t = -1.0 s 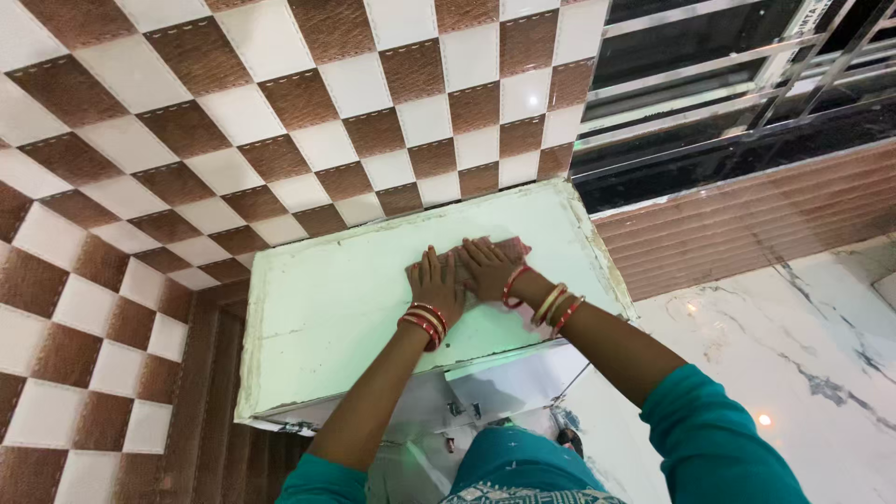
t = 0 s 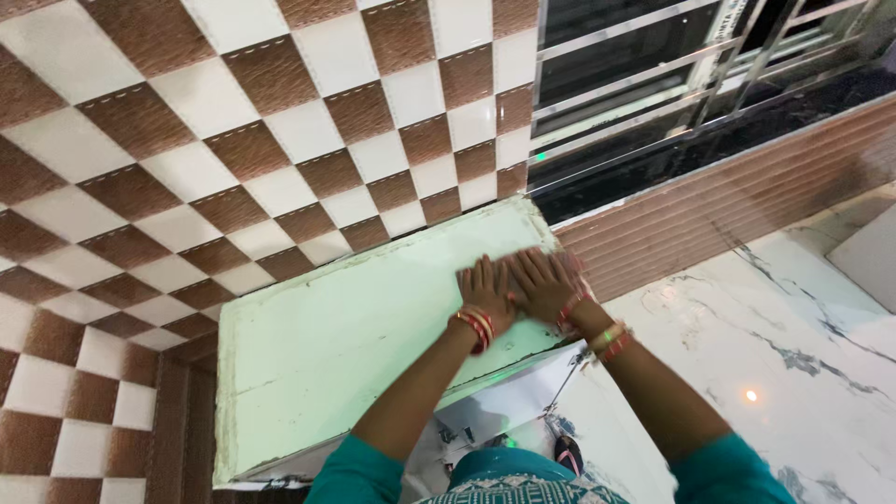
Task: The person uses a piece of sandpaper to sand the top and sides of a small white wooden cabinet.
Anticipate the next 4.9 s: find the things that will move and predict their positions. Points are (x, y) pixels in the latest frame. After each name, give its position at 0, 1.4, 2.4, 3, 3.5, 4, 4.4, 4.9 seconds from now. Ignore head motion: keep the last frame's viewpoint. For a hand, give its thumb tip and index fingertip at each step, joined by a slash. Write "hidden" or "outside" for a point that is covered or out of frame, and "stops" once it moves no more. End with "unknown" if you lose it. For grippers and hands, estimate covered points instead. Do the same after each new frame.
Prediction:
reddish-brown sandpaper sheet: (521, 280) (284, 406) (375, 288) (488, 235) (483, 242) (428, 251) (314, 326) (382, 399)
left hand: (511, 301)/(500, 263) (307, 420)/(256, 410) (387, 304)/(354, 280) (485, 247)/(470, 217) (478, 259)/(465, 227) (426, 265)/(410, 232) (322, 348)/(311, 326) (388, 436)/(356, 396)
right hand: (512, 297)/(514, 260) (293, 420)/(268, 400) (373, 298)/(362, 277) (482, 246)/(481, 220) (470, 247)/(472, 218) (415, 262)/(413, 235) (300, 345)/(298, 316) (382, 439)/(365, 391)

